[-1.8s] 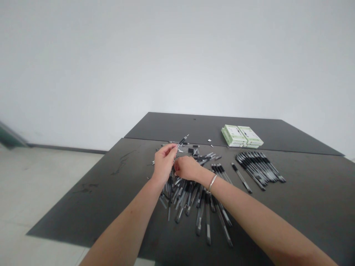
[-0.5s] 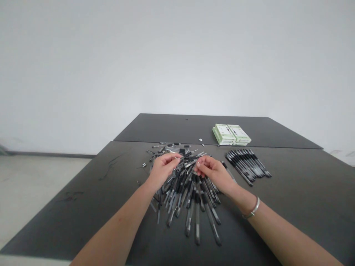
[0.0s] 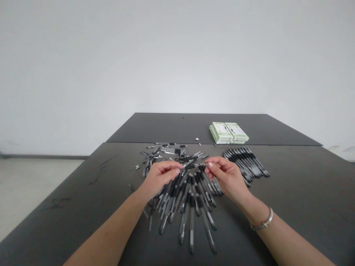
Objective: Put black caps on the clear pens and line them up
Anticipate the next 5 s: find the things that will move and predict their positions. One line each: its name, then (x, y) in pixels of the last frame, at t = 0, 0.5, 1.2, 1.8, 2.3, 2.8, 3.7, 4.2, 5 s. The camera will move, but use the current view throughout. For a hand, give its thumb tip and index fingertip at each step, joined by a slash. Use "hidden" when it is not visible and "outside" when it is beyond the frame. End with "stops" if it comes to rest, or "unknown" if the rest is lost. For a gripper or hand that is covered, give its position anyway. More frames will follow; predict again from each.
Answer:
small silver pen tip: (205, 165) (206, 167) (202, 171) stops
left hand: (179, 171)/(182, 168) (181, 173)/(184, 171) (183, 176)/(186, 175) stops
right hand: (209, 164)/(206, 163) (204, 170)/(204, 166) (202, 174)/(199, 170) (202, 171)/(201, 177) (201, 174)/(200, 169) (202, 172)/(200, 175) (202, 172)/(201, 178) (202, 173)/(201, 173) (203, 172)/(201, 171)

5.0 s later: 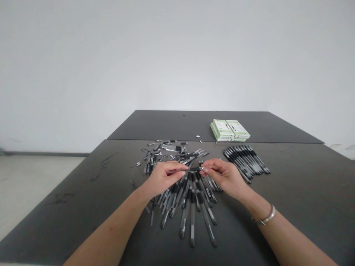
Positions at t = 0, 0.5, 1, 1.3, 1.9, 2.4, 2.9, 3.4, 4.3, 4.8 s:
clear pen with black grip: (186, 170) (187, 171) (187, 171) (186, 171) (186, 171) (187, 171) (186, 171) (178, 157) (173, 151) (169, 149)
clear pen with black grip: hidden hidden hidden hidden hidden hidden hidden (229, 174) (219, 175) (214, 174)
left hand: (184, 173)/(189, 171) (184, 173)/(189, 171) (185, 174)/(190, 172) (185, 174)/(190, 171) (185, 174)/(189, 172) (185, 174)/(189, 172) (184, 173)/(189, 172) (176, 161)/(180, 160) (170, 155)/(172, 152) (168, 153)/(170, 151)
right hand: (204, 169)/(202, 169) (204, 168)/(203, 177) (203, 169)/(205, 180) (203, 171)/(202, 172) (204, 171)/(203, 177) (204, 171)/(201, 173) (204, 170)/(201, 173) (227, 163)/(228, 165) (218, 171)/(217, 169) (183, 178)/(180, 178)

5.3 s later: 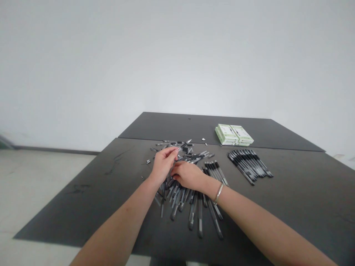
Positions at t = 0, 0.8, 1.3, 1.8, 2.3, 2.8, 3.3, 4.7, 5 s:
clear pen with black grip: (179, 148) (179, 148) (184, 149) (192, 162) (194, 164) stops
black pen cap: hidden hidden (202, 158) (213, 156) (212, 161) stops
left hand: (178, 150)/(180, 149) (179, 151)/(180, 148) (183, 154)/(184, 151) (190, 163)/(193, 161) (192, 165)/(194, 164) stops
right hand: (176, 176)/(173, 177) (175, 181)/(176, 181) (202, 161)/(200, 159) (220, 159)/(215, 156) (218, 163)/(214, 159) stops

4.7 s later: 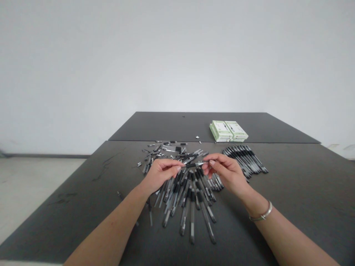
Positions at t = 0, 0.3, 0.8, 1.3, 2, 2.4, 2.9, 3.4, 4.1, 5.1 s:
clear pen with black grip: (184, 166) (185, 166) (186, 167) (186, 168) (187, 167) (193, 163) (197, 163) (202, 163) (228, 166) hidden
black pen cap: (202, 163) (203, 164) (203, 164) (201, 167) (204, 165) (208, 161) (212, 161) (214, 155) (220, 156) hidden
left hand: (181, 168)/(184, 166) (181, 168)/(184, 167) (183, 170)/(185, 168) (182, 170)/(185, 169) (181, 167)/(185, 166) (176, 160)/(183, 163) (182, 164)/(187, 165) (188, 171)/(192, 169) (181, 168)/(186, 167) (178, 164)/(183, 164)
right hand: (211, 162)/(205, 160) (209, 164)/(203, 161) (207, 167)/(203, 163) (203, 168)/(201, 166) (204, 165)/(203, 165) (211, 160)/(208, 158) (210, 160)/(207, 158) (206, 160)/(202, 161) (225, 162)/(226, 164) (213, 165)/(216, 169)

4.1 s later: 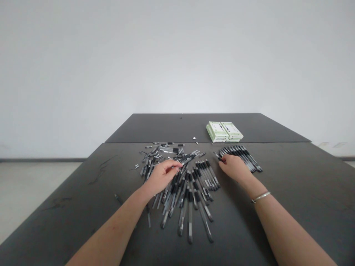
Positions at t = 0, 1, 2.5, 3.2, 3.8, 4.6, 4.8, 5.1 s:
clear pen with black grip: (181, 165) (179, 162) (180, 165) (179, 165) (176, 162) (175, 160) stops
left hand: (179, 169)/(183, 168) (176, 165)/(180, 164) (179, 165)/(180, 166) (177, 164)/(179, 165) (177, 164)/(178, 166) (176, 163)/(178, 164) stops
right hand: (222, 162)/(222, 164) (210, 166)/(213, 169) (183, 191)/(176, 189) (186, 186)/(179, 184) (189, 171)/(183, 170) (190, 165)/(186, 166) (188, 163)/(186, 164) (187, 164)/(185, 165)

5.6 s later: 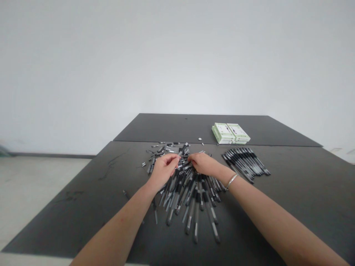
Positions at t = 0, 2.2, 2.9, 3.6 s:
clear pen with black grip: (179, 156) (171, 148) (179, 155) (182, 159)
clear pen with black grip: hidden (182, 155) (196, 158) (200, 158)
left hand: (180, 158)/(181, 160) (173, 152)/(175, 152) (178, 158)/(181, 155) (178, 160)/(182, 159)
right hand: (194, 162)/(189, 163) (191, 162)/(189, 162) (201, 171)/(205, 173) (209, 173)/(201, 160)

